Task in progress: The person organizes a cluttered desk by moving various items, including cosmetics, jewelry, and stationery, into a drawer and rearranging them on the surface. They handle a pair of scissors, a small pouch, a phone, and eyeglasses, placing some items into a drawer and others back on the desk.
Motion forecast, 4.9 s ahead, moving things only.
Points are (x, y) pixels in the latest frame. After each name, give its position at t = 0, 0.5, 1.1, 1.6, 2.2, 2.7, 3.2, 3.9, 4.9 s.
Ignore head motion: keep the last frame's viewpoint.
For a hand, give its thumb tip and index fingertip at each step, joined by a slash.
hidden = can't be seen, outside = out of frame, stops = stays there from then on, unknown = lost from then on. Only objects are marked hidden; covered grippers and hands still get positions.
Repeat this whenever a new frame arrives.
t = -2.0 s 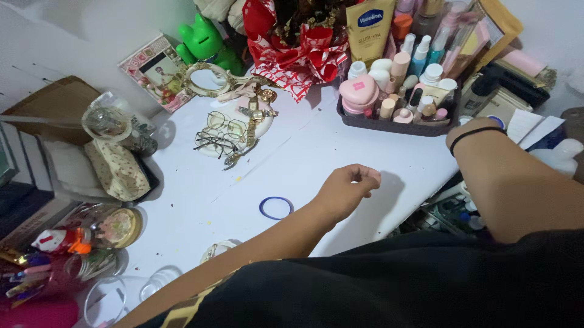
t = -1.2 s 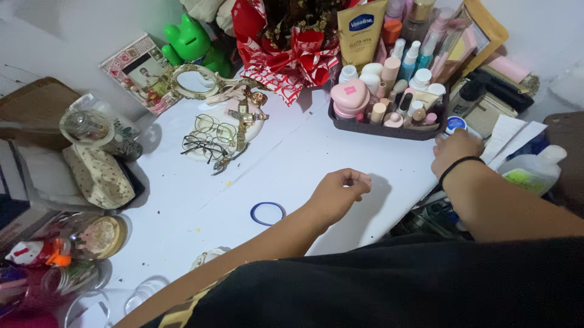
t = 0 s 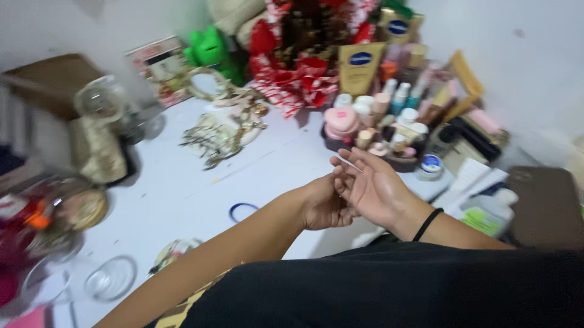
small white jar with blue lid: (431, 165) (437, 167) (436, 170) (426, 319) outside (472, 323) (471, 312) (471, 312) hidden
left hand: (339, 167)/(354, 189) (379, 170)/(385, 185) (368, 184)/(374, 197) (364, 282)/(367, 294) outside (423, 308)/outside (422, 305)/outside (291, 324)/(306, 325) (127, 247)/(137, 240)
right hand: (358, 150)/(341, 155) (432, 177)/(438, 162) (429, 175)/(438, 161) (417, 314)/(417, 298) outside (469, 322)/(464, 326) outside outside (220, 211)/(221, 216)

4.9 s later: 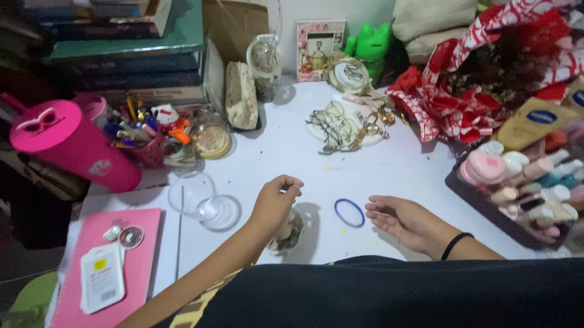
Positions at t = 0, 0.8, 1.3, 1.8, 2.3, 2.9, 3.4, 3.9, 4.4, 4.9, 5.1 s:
white oval tray: (346, 126) (345, 120) (350, 115) (351, 117) (342, 125) (348, 156) (354, 166) (361, 189) (368, 192) stops
black-framed eyeglasses: (325, 130) (325, 130) (328, 118) (331, 127) (322, 123) (324, 156) (330, 165) (340, 185) (348, 194) stops
thin wire-framed eyeglasses: (340, 119) (340, 119) (342, 111) (343, 123) (335, 118) (340, 146) (347, 155) (362, 182) (369, 184) stops
gold link-band watch: (363, 130) (363, 130) (362, 129) (356, 133) (350, 141) (359, 171) (364, 183) (385, 211) (407, 207) stops
gold hair claw clip: hidden (369, 116) (374, 100) (363, 109) (358, 122) (367, 153) (374, 165) (387, 201) (399, 203) stops
silver metal watch: hidden (325, 136) (319, 101) (345, 100) (346, 109) (351, 142) (359, 153) (375, 182) (386, 185) stops
gold watch with dark red face: (387, 118) (387, 118) (387, 118) (387, 118) (387, 118) (387, 118) (387, 118) (387, 118) (399, 109) (402, 113) (388, 129)
beige-pink cloth: (363, 99) (363, 99) (365, 95) (353, 93) (358, 105) (384, 135) (398, 152) (402, 171) (408, 163) stops
small light pink cloth: hidden (360, 102) (364, 93) (358, 96) (364, 119) (371, 145) (380, 157) (399, 203) (409, 202) stops
left hand: (297, 188)/(302, 186) (332, 138)/(326, 131) (321, 94)/(320, 96) (341, 87)/(337, 80) (315, 96)/(311, 102) (313, 125)/(304, 132) (316, 142)/(315, 139) (334, 149)/(335, 148) (329, 157)/(334, 143) (357, 143)/(347, 125) (362, 147)/(352, 123)
right hand: (379, 198)/(371, 202) (381, 104)/(380, 95) (382, 93)/(380, 86) (364, 86)/(365, 80) (357, 107)/(363, 104) (376, 141)/(380, 143) (393, 157)/(391, 163) (396, 135)/(397, 140) (396, 112)/(400, 93) (403, 114)/(404, 110) (391, 127)/(391, 126)

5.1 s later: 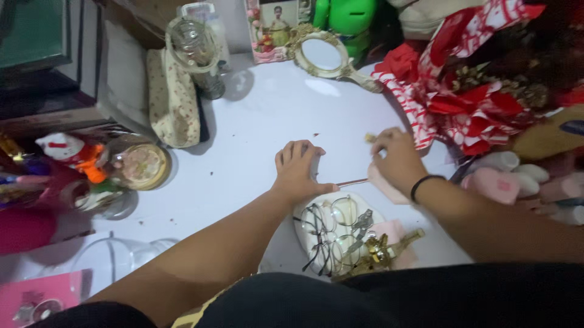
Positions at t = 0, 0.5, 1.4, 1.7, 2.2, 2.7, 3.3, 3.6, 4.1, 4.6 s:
gold watch with dark red face: (374, 139) (370, 157) stops
ornate cream hand mirror: (324, 56) (336, 53) (286, 251) outside outside outside (456, 252) (454, 185) (426, 178) (425, 181)
beige-pink cloth: (385, 185) (385, 185) (385, 185) (385, 185) (385, 185) (385, 185) (385, 185) (385, 185) (385, 185) (393, 196)
left hand: (334, 194)/(321, 155) (298, 174)/(294, 151) (184, 298)/(186, 280) outside/(190, 318) outside/(326, 301) outside outside outside outside/(336, 314) outside/(271, 306)
right hand: (377, 155)/(376, 153) (358, 80)/(371, 54) (324, 279)/(312, 298) outside outside outside (482, 286)/(475, 304) (448, 210)/(438, 219) (440, 241)/(457, 238) (412, 237)/(408, 229)

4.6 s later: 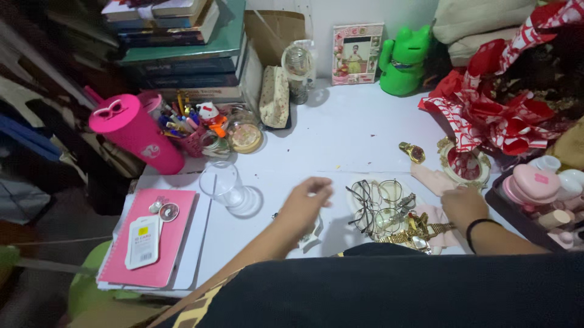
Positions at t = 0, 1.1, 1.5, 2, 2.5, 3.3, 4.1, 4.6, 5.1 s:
beige-pink cloth: (433, 180) (301, 261) (302, 255) (285, 254) (264, 253) stops
blue rubber wristband: hidden (345, 269) (345, 269) (345, 269) (345, 269) hidden (288, 236) (252, 216) (230, 224)
small plush kitty keychain with pink bow: hidden (290, 217) (292, 225) (289, 222) (285, 227) (280, 225) (277, 219) (270, 237) (254, 226)
left hand: (331, 190)/(331, 184) (278, 237)/(276, 203) (271, 232)/(272, 220) (268, 230)/(267, 211) (258, 244)/(262, 216) (260, 238)/(266, 222) (263, 228)/(260, 206) (249, 256)/(246, 235) (241, 238)/(232, 225)
right hand: (444, 199)/(442, 196) (334, 239)/(335, 226) (336, 247)/(337, 237) (298, 248)/(307, 231) (284, 248)/(306, 223) (297, 240)/(299, 223) (317, 239)/(320, 233) (287, 219)/(286, 212) (280, 232)/(274, 219)

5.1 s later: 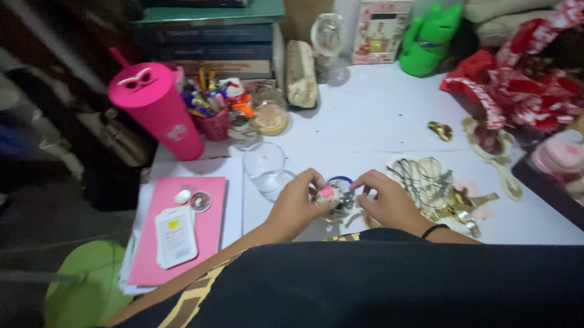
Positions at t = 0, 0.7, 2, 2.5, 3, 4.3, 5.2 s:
black-framed eyeglasses: (404, 179) (404, 179) (404, 179) (404, 179) (404, 179) (454, 181) (371, 150)
thin wire-framed eyeglasses: (427, 178) (427, 178) (427, 178) (427, 178) (427, 178) (427, 178) (384, 169)
small plush kitty keychain with pink bow: (328, 197) (344, 182) (337, 195) (332, 187) stops
left hand: (333, 205)/(321, 192) (350, 187)/(337, 171) (337, 206)/(324, 182) (338, 214)/(324, 167) (412, 195)/(417, 187) (435, 191)/(433, 182) (373, 145)/(372, 151)
right hand: (359, 201)/(351, 190) (363, 186)/(359, 183) (355, 201)/(353, 214) (378, 194)/(373, 188) (497, 233)/(490, 230) (519, 218)/(505, 217) (393, 187)/(398, 172)

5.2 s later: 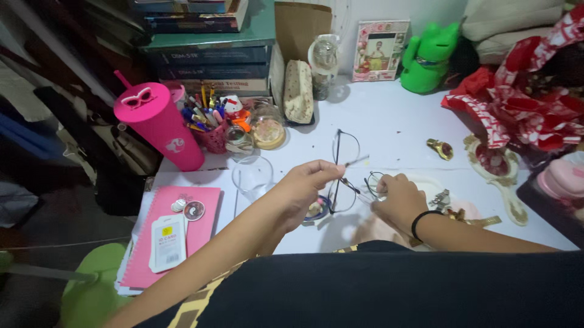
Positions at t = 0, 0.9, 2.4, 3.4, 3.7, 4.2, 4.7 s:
white oval tray: (422, 194) (422, 194) (422, 194) (422, 194) (422, 194) (422, 194) (449, 204)
black-framed eyeglasses: (345, 171) (357, 172) (389, 180) (376, 184) (367, 216) (385, 234) (369, 247)
thin wire-framed eyeglasses: (375, 185) (355, 177) (372, 172) (369, 174) (365, 174) (368, 169) (368, 169)
gold link-band watch: (474, 222) (445, 222) hidden (579, 253) stops
gold hair claw clip: (455, 215) (461, 203) hidden (535, 208) stops
silver metal watch: (440, 200) (440, 200) (463, 178) (508, 179) stops
beige-pink cloth: (376, 231) (376, 231) (376, 231) (376, 231) (376, 231) (406, 227) (495, 234)
left hand: (341, 168)/(343, 174) (359, 165)/(362, 171) (413, 177)/(409, 179) (388, 180)/(388, 185) (383, 207)/(378, 212) (383, 225)/(389, 218) (432, 187)/(410, 179)
right hand: (375, 207)/(381, 191) (442, 216)/(461, 198) (481, 188)/(486, 187) (478, 224)/(477, 227) (451, 249)/(452, 244) (433, 220)/(429, 218) (511, 242)/(506, 242)

